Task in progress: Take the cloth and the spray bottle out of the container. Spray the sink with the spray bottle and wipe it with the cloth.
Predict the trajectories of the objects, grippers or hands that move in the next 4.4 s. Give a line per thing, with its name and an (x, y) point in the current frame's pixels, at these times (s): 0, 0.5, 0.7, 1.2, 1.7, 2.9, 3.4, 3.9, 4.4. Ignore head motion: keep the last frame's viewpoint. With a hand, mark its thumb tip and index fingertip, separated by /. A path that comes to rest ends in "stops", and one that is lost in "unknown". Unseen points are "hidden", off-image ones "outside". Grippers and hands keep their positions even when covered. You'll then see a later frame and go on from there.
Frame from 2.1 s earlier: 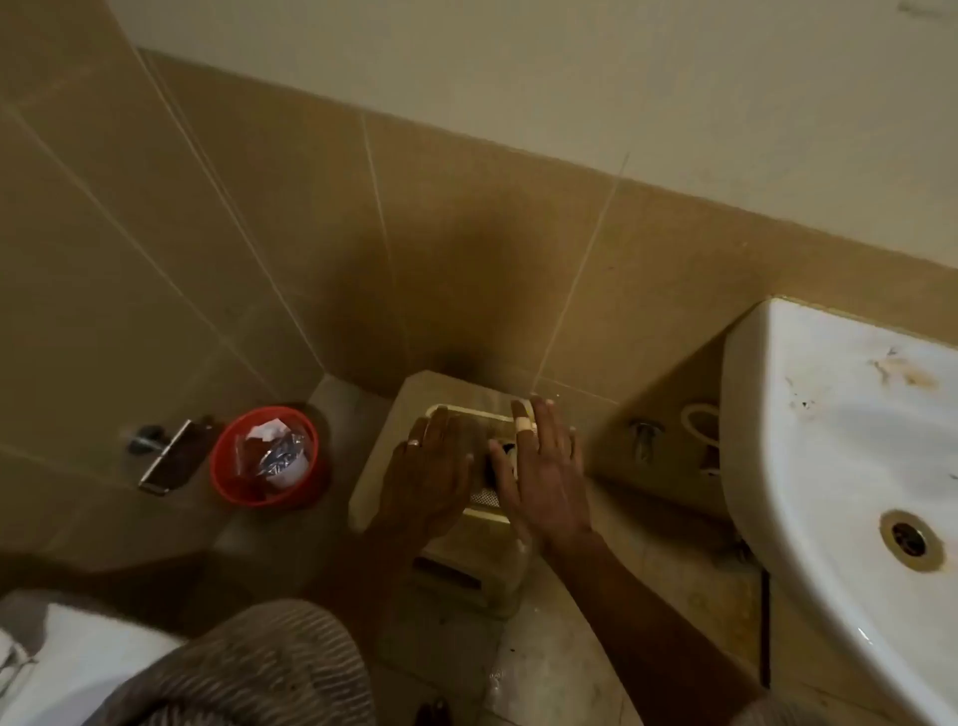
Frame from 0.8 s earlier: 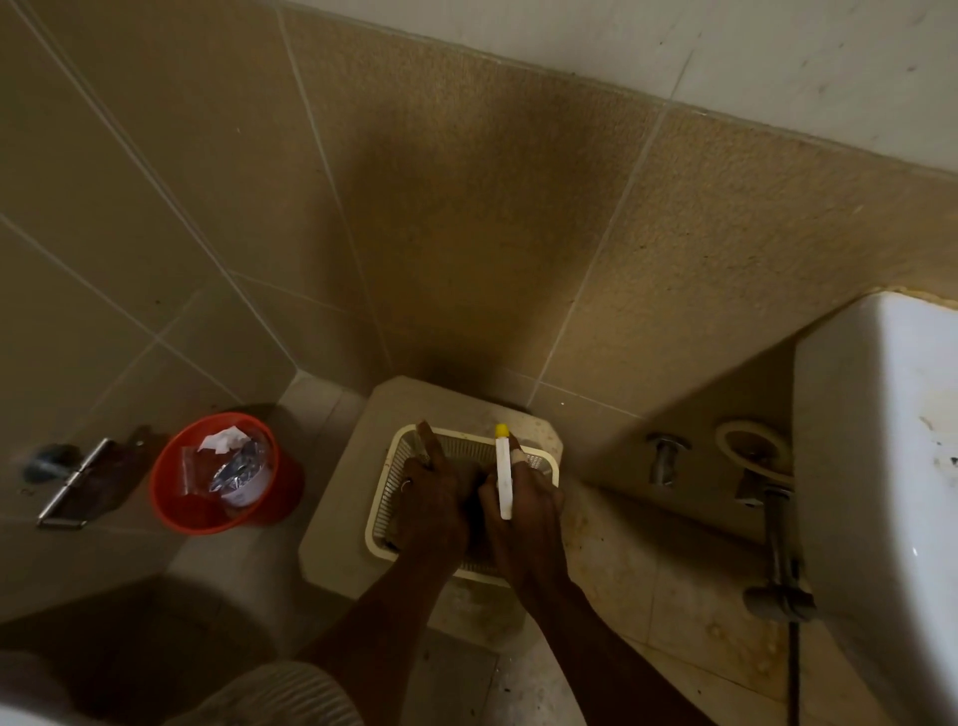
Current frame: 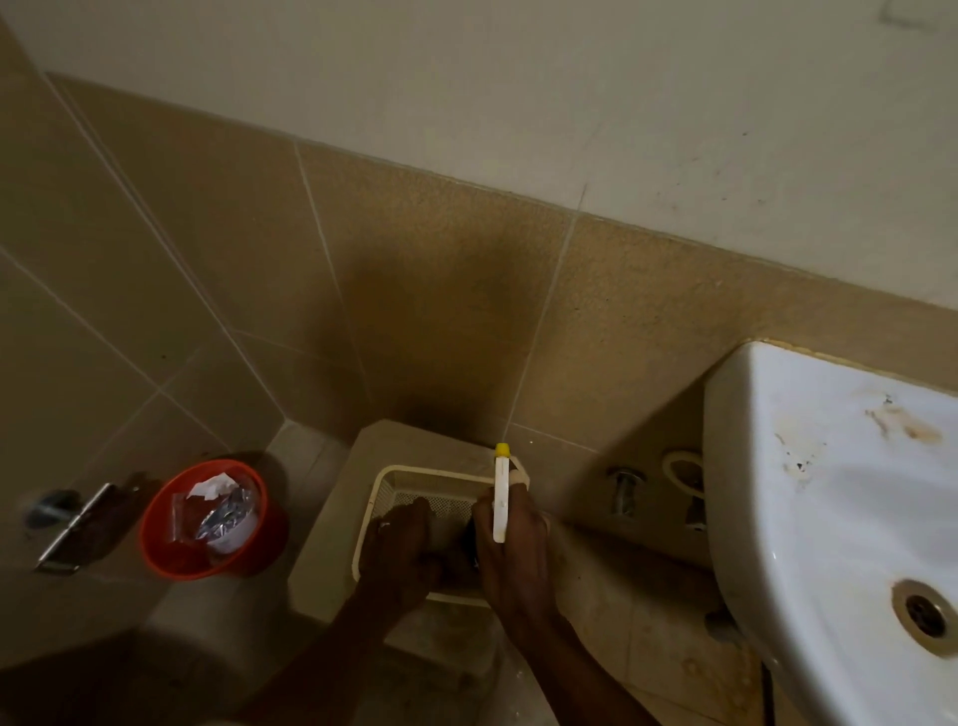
black spray bottle with yellow and white trigger: (485, 531) (545, 550) outside outside outside outside outside outside outside
brown cloth: (440, 545) (419, 412) (509, 379) (736, 430) (726, 414) (904, 362) outside (951, 425) (920, 438)
left hand: (445, 555)/(427, 519) (433, 409)/(416, 403) (543, 356)/(547, 352) (816, 426)/(713, 397) (796, 407)/(690, 380) (914, 387)/(901, 340) outside (951, 467)/outside (848, 449)/outside
right hand: (481, 493)/(489, 486) (552, 500)/(561, 479) (765, 598)/(734, 535) outside outside outside outside outside outside

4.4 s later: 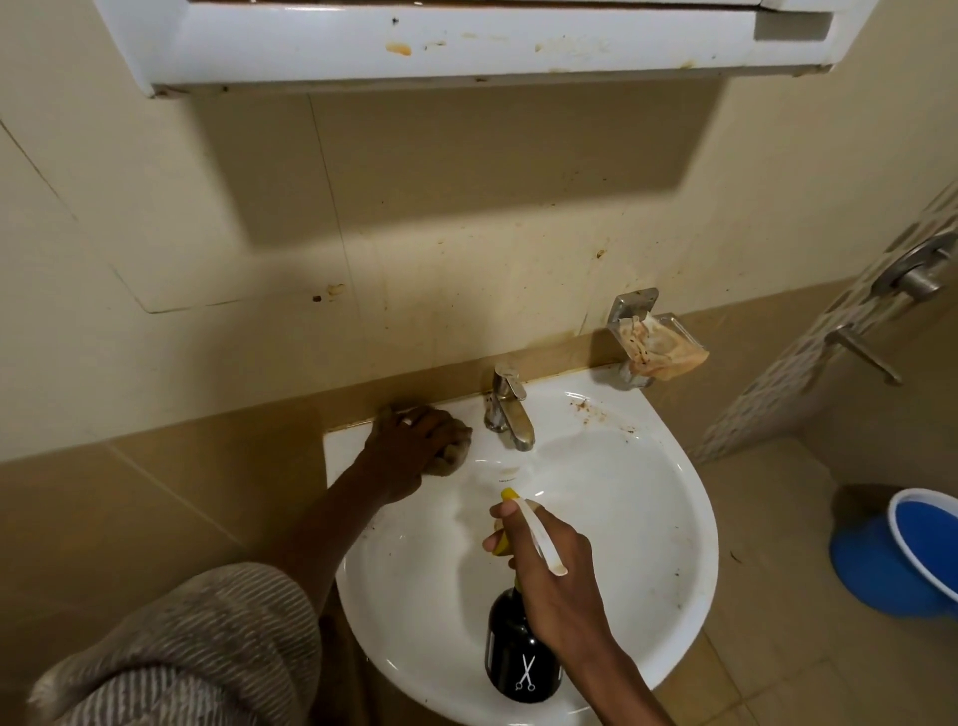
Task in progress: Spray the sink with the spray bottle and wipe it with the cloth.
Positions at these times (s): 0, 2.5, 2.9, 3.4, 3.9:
black spray bottle with yellow and white trigger: (522, 629) outside (573, 688) (589, 674) (595, 639)
brown cloth: (437, 445) (423, 722) outside (388, 457) (417, 448)
left hand: (405, 475)/(456, 438) outside/(460, 696) outside (385, 465)/(394, 467) (423, 459)/(433, 453)
right hand: (512, 501)/(488, 517) (507, 589)/(469, 592) (612, 525)/(560, 540) (621, 513)/(568, 526) (604, 495)/(562, 511)

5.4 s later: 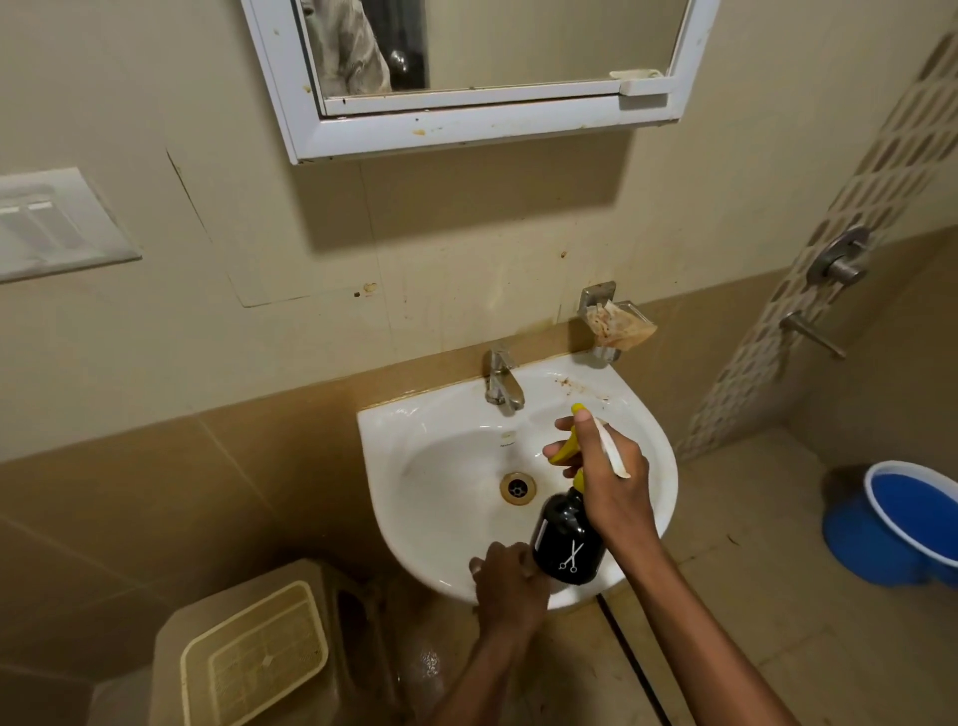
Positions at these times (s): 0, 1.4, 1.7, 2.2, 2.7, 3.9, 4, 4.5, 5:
black spray bottle with yellow and white trigger: (569, 525) (535, 596) (561, 583) (581, 556) (558, 567) (607, 581) (601, 605) (622, 683) (599, 664)
brown cloth: (516, 566) (376, 444) (433, 450) (438, 463) (425, 505) (419, 483) (403, 475) (448, 474) (483, 498)
left hand: (537, 580)/(540, 575) (386, 452)/(378, 428) (427, 464)/(454, 451) (451, 491)/(443, 489) (441, 503)/(435, 502) (424, 493)/(441, 497) (410, 489)/(419, 495) (441, 479)/(454, 467) (481, 504)/(488, 492)
right hand: (590, 408)/(556, 428) (487, 497)/(489, 515) (522, 481)/(523, 515) (550, 458)/(536, 483) (530, 458)/(516, 486) (571, 467)/(560, 495) (560, 498)/(555, 523) (582, 562)/(579, 594) (576, 549)/(570, 575)

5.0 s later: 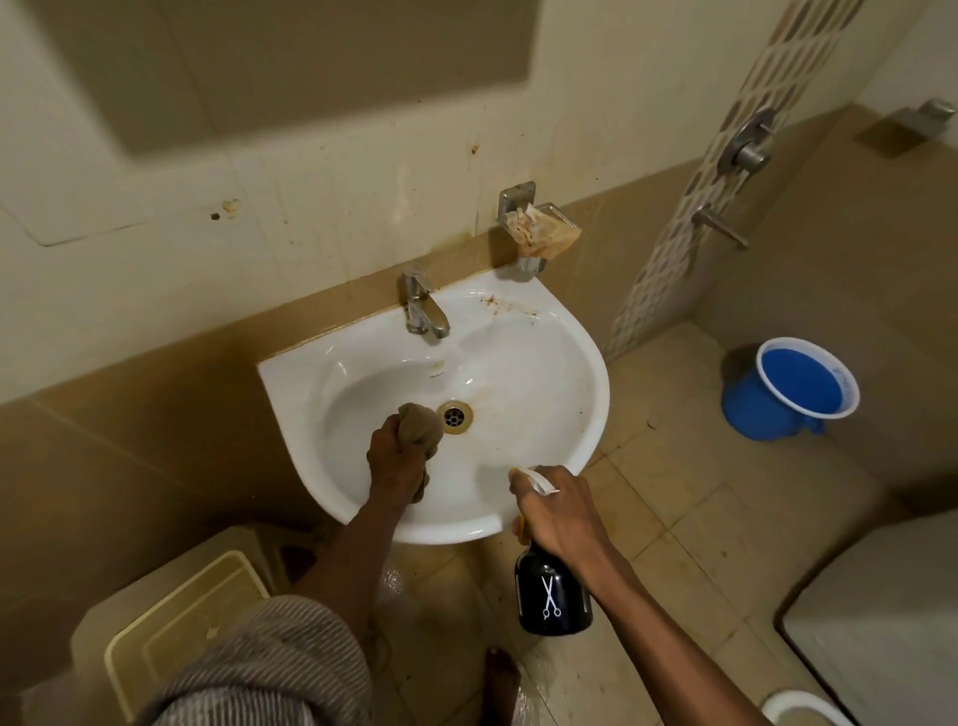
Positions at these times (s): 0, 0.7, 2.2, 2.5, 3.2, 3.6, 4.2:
black spray bottle with yellow and white trigger: (551, 578) (542, 572) (598, 588) (575, 628) (589, 629) (571, 648) (521, 626)
brown cloth: (418, 437) (378, 424) (524, 441) (468, 405) (561, 492) (455, 563) (415, 405)
left hand: (416, 443)/(422, 429) (391, 440)/(364, 424) (518, 422)/(528, 405) (483, 416)/(480, 396) (549, 507)/(568, 494) (438, 580)/(458, 574) (404, 419)/(414, 410)
right hand: (519, 474)/(515, 501) (523, 459)/(524, 479) (660, 469)/(622, 482) (637, 511)/(597, 541) (669, 522)/(637, 505) (649, 528)/(620, 509) (589, 508)/(558, 493)

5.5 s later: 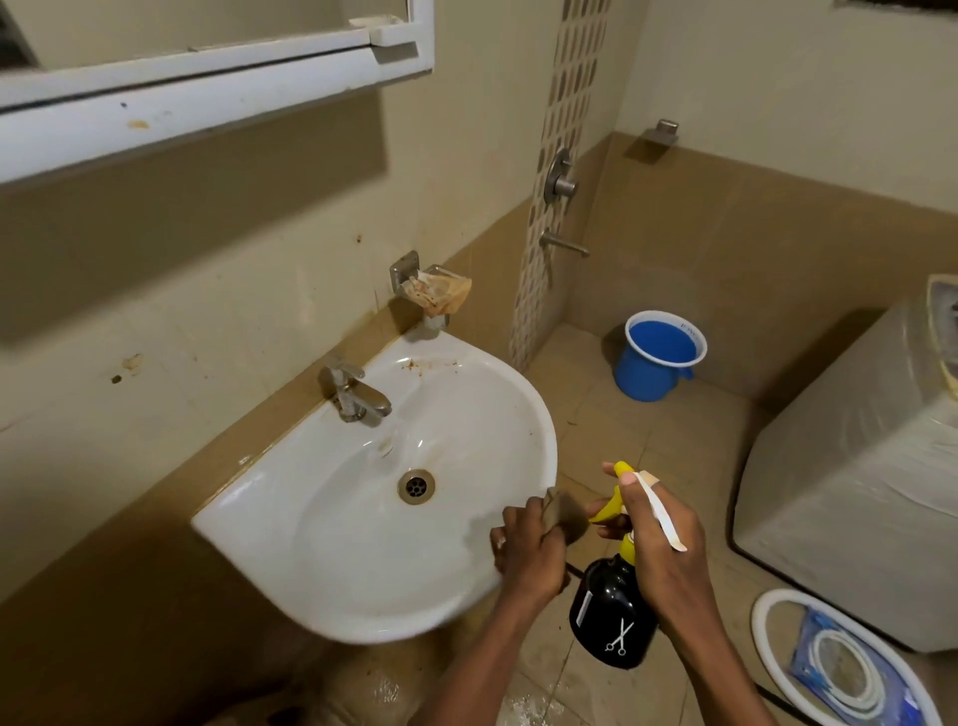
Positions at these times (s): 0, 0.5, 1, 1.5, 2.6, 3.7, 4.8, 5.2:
black spray bottle with yellow and white trigger: (615, 596) (542, 608) (531, 589) (581, 553) (645, 507) (595, 517) (630, 467) (638, 485)
brown cloth: (551, 519) (378, 502) (391, 497) (459, 466) (571, 472) (402, 460) (508, 386) (577, 485)
left hand: (557, 530)/(559, 519) (390, 493)/(386, 497) (418, 504)/(394, 494) (481, 470)/(453, 459) (585, 480)/(583, 465) (422, 464)/(419, 470) (523, 368)/(490, 375) (584, 497)/(576, 484)
right hand: (631, 472)/(600, 475) (496, 497)/(492, 528) (511, 484)/(506, 514) (570, 457)/(563, 477) (650, 415)/(629, 428) (588, 420)/(564, 433) (636, 386)/(610, 389) (649, 397)/(623, 397)

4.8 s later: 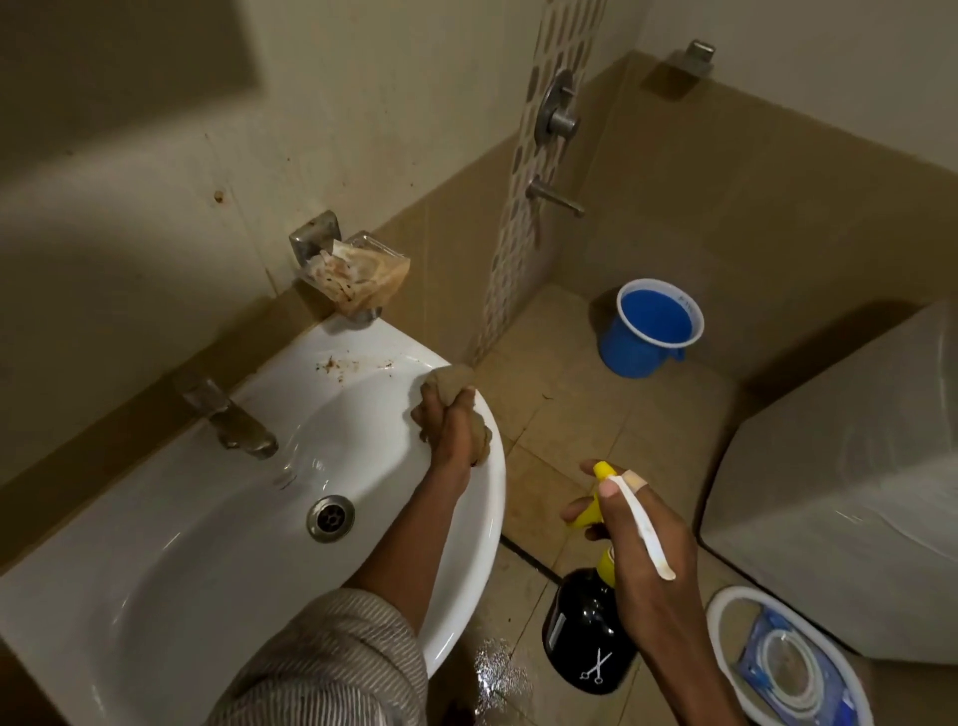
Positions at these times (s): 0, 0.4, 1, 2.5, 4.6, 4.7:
black spray bottle with yellow and white trigger: (591, 614) (599, 653) (527, 684) (465, 496) (553, 453) (556, 456)
brown cloth: (455, 404) (522, 573) (280, 706) (293, 393) hidden (343, 427)
left hand: (474, 385)/(435, 383) (528, 595)/(522, 569) (288, 692)/(284, 699) (325, 387)/(281, 380) unknown
right hand: (615, 485)/(579, 467) (633, 514)/(595, 487) (533, 521)/(504, 537) (433, 396)/(428, 426) (570, 343)/(541, 346) (572, 344)/(544, 355)

